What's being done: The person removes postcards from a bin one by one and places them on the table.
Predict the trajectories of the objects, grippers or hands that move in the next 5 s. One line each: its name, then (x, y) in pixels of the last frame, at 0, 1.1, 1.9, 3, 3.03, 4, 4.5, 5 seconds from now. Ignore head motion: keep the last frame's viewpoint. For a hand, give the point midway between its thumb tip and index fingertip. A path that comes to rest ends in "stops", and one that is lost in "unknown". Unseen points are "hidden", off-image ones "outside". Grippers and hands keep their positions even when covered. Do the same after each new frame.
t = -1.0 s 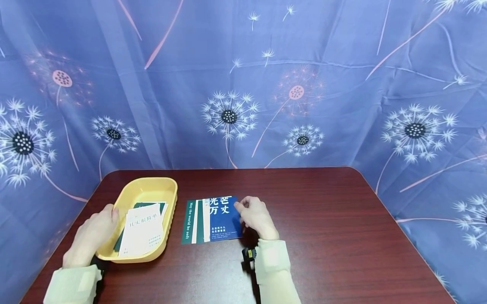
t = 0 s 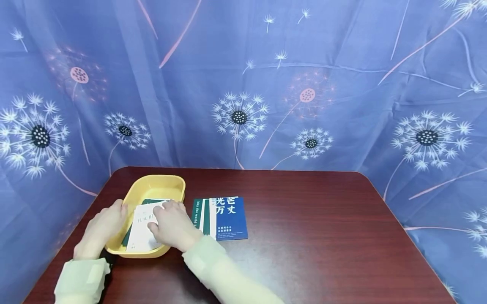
white postcard with one line of pale green text: (145, 226) (144, 226) (146, 222) (208, 202) (212, 203) (242, 213) stops
right hand: (156, 220) (150, 219) (157, 210) (221, 192) (225, 192) (253, 208) (253, 210) (252, 214)

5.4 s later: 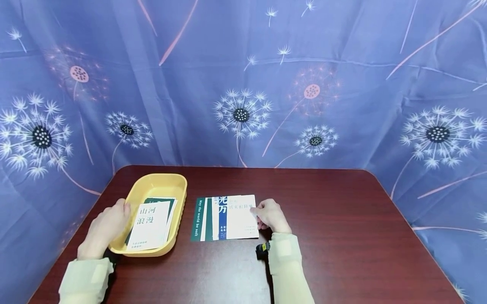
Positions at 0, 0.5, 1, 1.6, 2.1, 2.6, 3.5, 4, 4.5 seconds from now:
white postcard with four large green characters: (149, 225) (149, 225) (149, 225) (149, 225) (149, 225) (147, 225) (148, 224) (148, 220) (148, 213)
right hand: (256, 214) (257, 209) (253, 203) (221, 206) (173, 218) (153, 220) (152, 217) (158, 209) (157, 208)

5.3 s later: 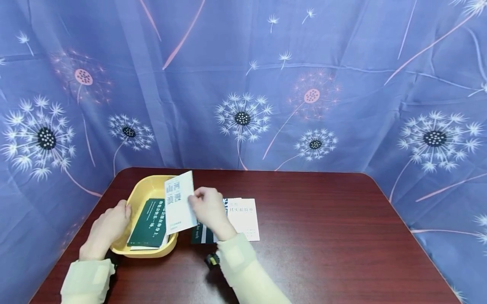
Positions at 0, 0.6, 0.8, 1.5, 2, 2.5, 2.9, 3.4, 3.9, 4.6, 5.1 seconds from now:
white postcard with four large green characters: (180, 203) (230, 194) (244, 197) (252, 218) stops
right hand: (193, 198) (245, 195) (259, 199) (264, 215) (266, 217) (266, 219) (269, 210) (251, 201) (207, 213) (152, 223) (155, 216)

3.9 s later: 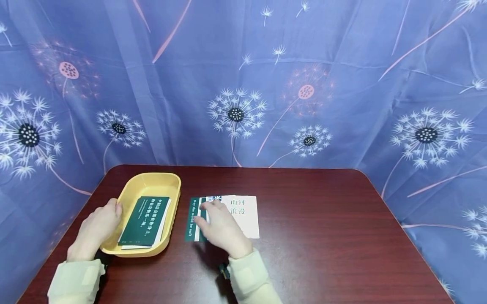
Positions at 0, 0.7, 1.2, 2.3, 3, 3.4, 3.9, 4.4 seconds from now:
green postcard with two long lines of sideways text: (145, 221) (145, 221) (141, 221) (141, 220) (143, 212) (146, 204) (190, 195) (235, 194)
right hand: (199, 212) (144, 223) (147, 215) (149, 222) (153, 206) (162, 198) (204, 189) (250, 191)

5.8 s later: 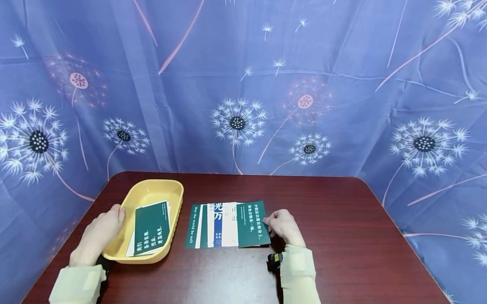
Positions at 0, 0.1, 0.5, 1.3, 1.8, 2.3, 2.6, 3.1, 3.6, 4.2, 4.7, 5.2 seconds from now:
right hand: (267, 224) (268, 224) (268, 224) (268, 220) (250, 212) (199, 213) (167, 213) (151, 217) (151, 219) (152, 220) (155, 218) (159, 214)

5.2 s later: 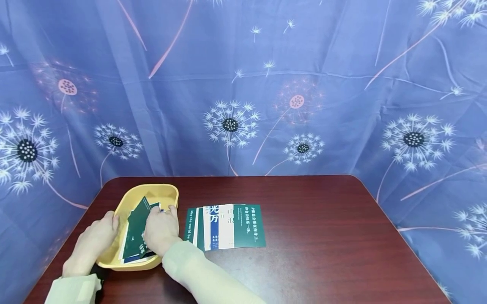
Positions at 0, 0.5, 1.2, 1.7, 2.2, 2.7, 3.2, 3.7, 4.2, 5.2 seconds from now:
green postcard with four short lines of sideways text: (139, 228) (141, 226) (192, 209) (241, 203) (259, 218) (258, 223) stops
right hand: (154, 219) (150, 218) (204, 201) (254, 203) (272, 217) (272, 225) (273, 226) (273, 227) (272, 226) (255, 208)

